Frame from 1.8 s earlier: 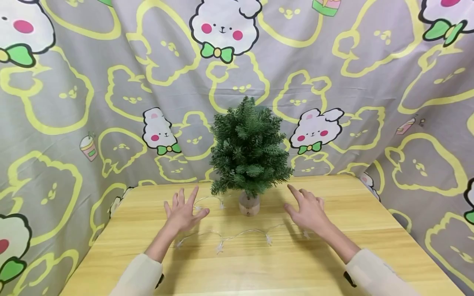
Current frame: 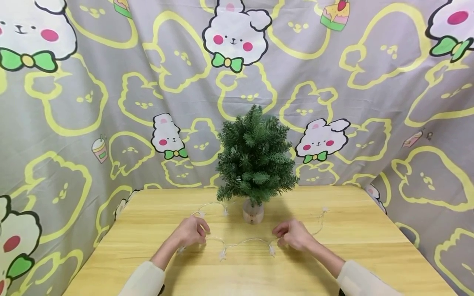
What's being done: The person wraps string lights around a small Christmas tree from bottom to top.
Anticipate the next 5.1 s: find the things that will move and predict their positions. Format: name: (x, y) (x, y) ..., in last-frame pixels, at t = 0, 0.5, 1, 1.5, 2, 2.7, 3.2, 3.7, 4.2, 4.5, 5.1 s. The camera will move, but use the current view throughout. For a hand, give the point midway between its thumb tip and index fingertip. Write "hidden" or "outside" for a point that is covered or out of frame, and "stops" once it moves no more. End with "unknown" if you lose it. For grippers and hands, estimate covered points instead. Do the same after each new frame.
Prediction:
white star string lights: (234, 244) (234, 244) (237, 239) (243, 227) (244, 220) (252, 218) (258, 217) (259, 223) (268, 217) (273, 215) (280, 212)
left hand: (206, 240) (201, 243) (201, 241) (205, 232) (210, 223) (212, 224) (211, 228) (218, 222) (214, 227) (206, 228) (191, 217)
right hand: (278, 243) (276, 244) (281, 239) (287, 229) (287, 221) (308, 218) (314, 213) (307, 219) (320, 215) (329, 212) (345, 215)

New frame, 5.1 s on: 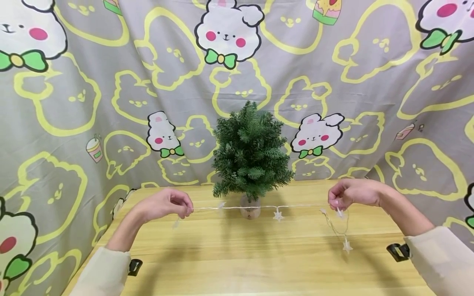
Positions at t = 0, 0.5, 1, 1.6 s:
left hand: (188, 214) (185, 215) (184, 189) (192, 163)

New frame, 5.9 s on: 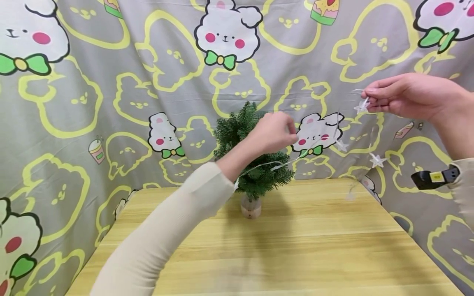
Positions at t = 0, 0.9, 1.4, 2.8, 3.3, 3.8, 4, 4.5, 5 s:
white star string lights: (315, 146) (321, 144) (324, 112) (359, 131) (312, 119) (301, 114) (298, 120) (301, 119) (291, 115)
left hand: (296, 137) (321, 125) (315, 102) (348, 119) (309, 120) (296, 112) (294, 117) (299, 110) (284, 110)
right hand: (370, 93) (358, 103) (360, 108) unknown

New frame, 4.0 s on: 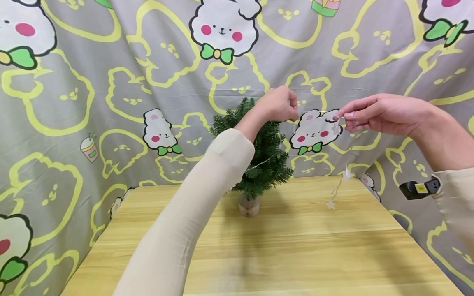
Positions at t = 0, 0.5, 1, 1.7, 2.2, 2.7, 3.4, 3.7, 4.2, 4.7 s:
white star string lights: (298, 117) (302, 116) (291, 112) (307, 139) (308, 122) (290, 110) (282, 119) (280, 123) (282, 121) (275, 122)
left hand: (294, 114) (299, 107) (283, 107) (324, 115) (305, 101) (290, 92) (264, 86) (254, 91) (242, 86) (232, 89)
right hand: (345, 118) (344, 119) (340, 119) (339, 115) (342, 120) (339, 123) (343, 124) (341, 127) (340, 131) (333, 137)

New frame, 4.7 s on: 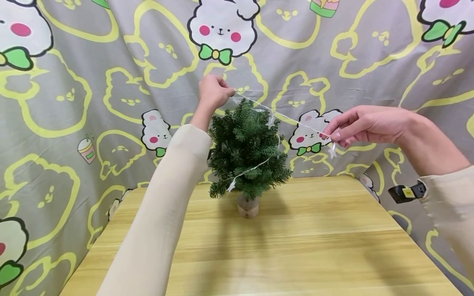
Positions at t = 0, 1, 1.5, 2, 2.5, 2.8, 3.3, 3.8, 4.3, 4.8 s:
white star string lights: (274, 123) (269, 125) (267, 127) (275, 125) (276, 132) (277, 135) (276, 143) (277, 148) (251, 138) (250, 147)
left hand: (230, 90) (231, 92) (256, 103) (246, 89) (231, 84) (216, 87) (188, 100) (188, 132) (210, 141) (221, 146)
right hand: (332, 139) (329, 129) (327, 129) (321, 122) (300, 117) (287, 111) (246, 113) (246, 131) (286, 132) (305, 141)

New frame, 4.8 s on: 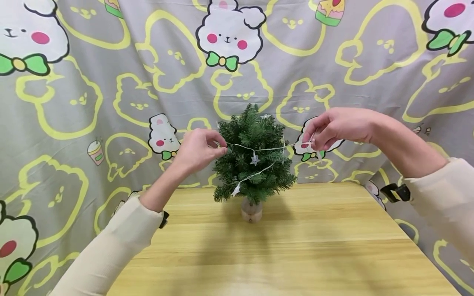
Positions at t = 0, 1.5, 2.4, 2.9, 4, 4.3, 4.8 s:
left hand: (227, 150) (228, 123) (232, 118) stops
right hand: (310, 146) (279, 104) (256, 111) (254, 114) (251, 110) (250, 108) (252, 115)

